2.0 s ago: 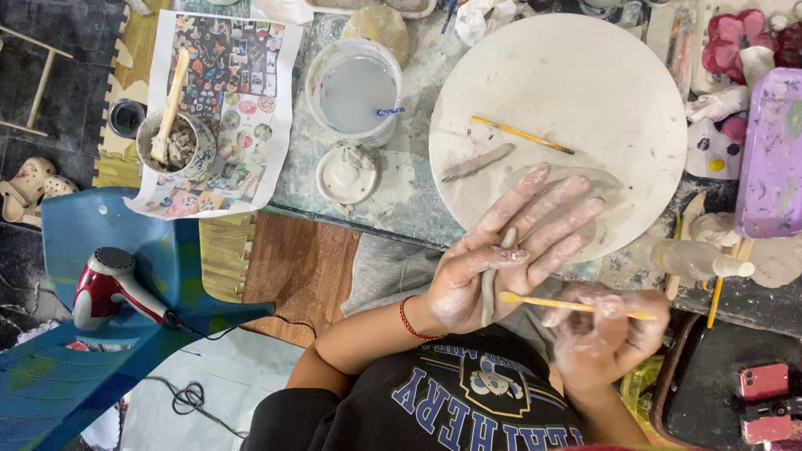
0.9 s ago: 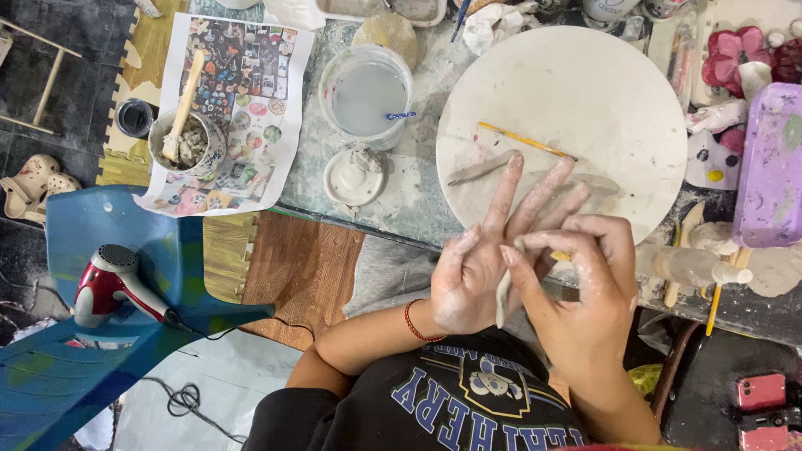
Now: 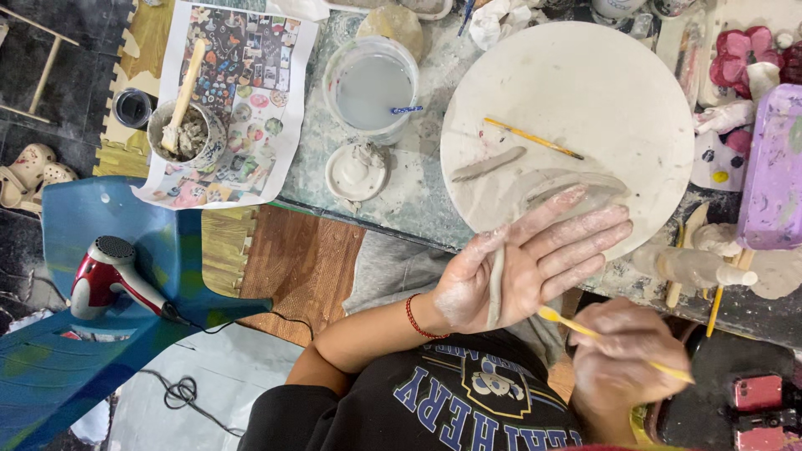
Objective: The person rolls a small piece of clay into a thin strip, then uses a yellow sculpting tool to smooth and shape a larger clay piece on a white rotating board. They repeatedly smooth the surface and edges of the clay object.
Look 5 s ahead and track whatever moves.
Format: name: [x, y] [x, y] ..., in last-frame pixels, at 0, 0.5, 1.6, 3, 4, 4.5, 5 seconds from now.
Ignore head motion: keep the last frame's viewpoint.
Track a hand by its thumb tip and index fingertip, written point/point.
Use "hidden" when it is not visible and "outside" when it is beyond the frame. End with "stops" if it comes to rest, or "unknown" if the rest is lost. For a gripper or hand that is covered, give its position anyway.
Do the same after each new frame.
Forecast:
thin gray clay strip: [496, 283] [496, 282] [492, 281] [490, 281] [492, 281] [483, 274] [468, 248]
yellow sculpting tool: [614, 345] [547, 312] [545, 310] [544, 300] [532, 288] [514, 287] [507, 298]
left hand: [505, 221]/[585, 187] [500, 209]/[578, 186] [496, 205]/[574, 182] [494, 208]/[561, 177] [487, 209]/[556, 175] [478, 198]/[537, 159] [456, 176]/[510, 132]
right hand: [595, 356]/[613, 342] [538, 314]/[568, 314] [541, 309]/[560, 312] [536, 300]/[549, 299] [530, 293]/[552, 293] [508, 291]/[526, 292] [502, 298]/[520, 301]

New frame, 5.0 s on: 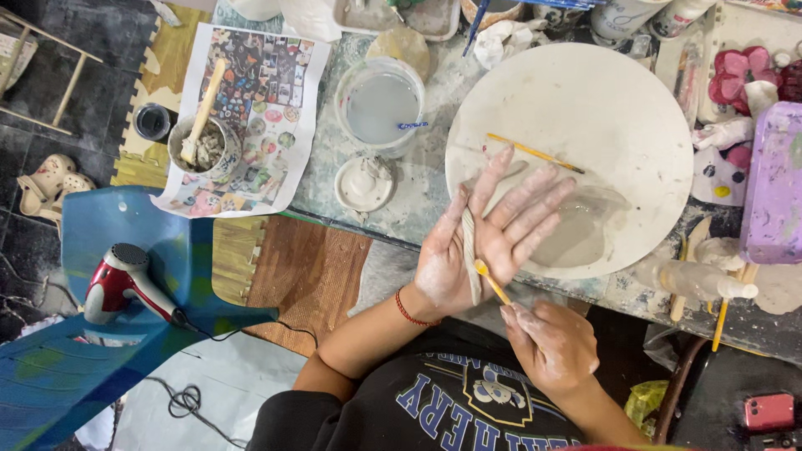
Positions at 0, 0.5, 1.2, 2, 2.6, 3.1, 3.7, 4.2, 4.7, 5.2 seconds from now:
thin gray clay strip: [470, 254] [464, 243] [453, 237] [457, 244] [479, 249] [487, 256] [481, 249] [478, 253] [501, 280] [525, 293]
yellow sculpting tool: [509, 304] [505, 301] [503, 317] [645, 163] stops
clay-smeared spray bottle: [700, 281] [700, 281] [700, 281] [700, 281] [744, 345] [549, 308] [566, 356] [720, 279] [699, 283] [699, 283]
left hand: [458, 186]/[510, 145] [449, 175]/[499, 132] [437, 170]/[475, 127] [429, 184]/[476, 147] [446, 191]/[507, 156] [480, 201]/[536, 170] [474, 192]/[527, 160] [458, 200]/[515, 156] [426, 244]/[512, 174] [490, 268]/[513, 206]
right hand: [504, 305]/[522, 307] [503, 307]/[521, 307] [493, 321]/[507, 317] [669, 218]/[723, 186] [698, 290]/[755, 298] [510, 305]/[526, 291] [532, 350]/[549, 345] [696, 268]/[773, 291] [485, 324]/[532, 293] [542, 315]/[548, 305]

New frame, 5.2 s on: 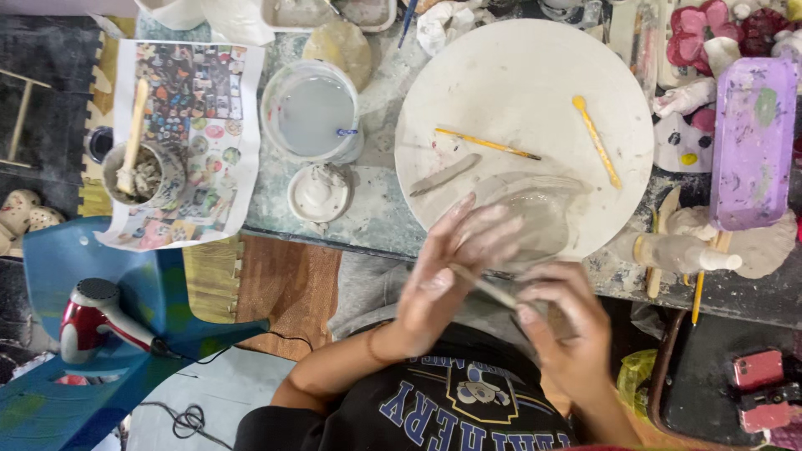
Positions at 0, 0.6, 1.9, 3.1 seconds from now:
thin gray clay strip: [491, 289] [527, 276] [506, 271] [496, 269]
left hand: [445, 272]/[468, 199] [500, 305]/[495, 266] [457, 279]/[468, 253] [464, 293]/[469, 263]
right hand: [514, 306]/[519, 296] [557, 287]/[554, 280] [545, 286]/[550, 266] [533, 296]/[533, 265]

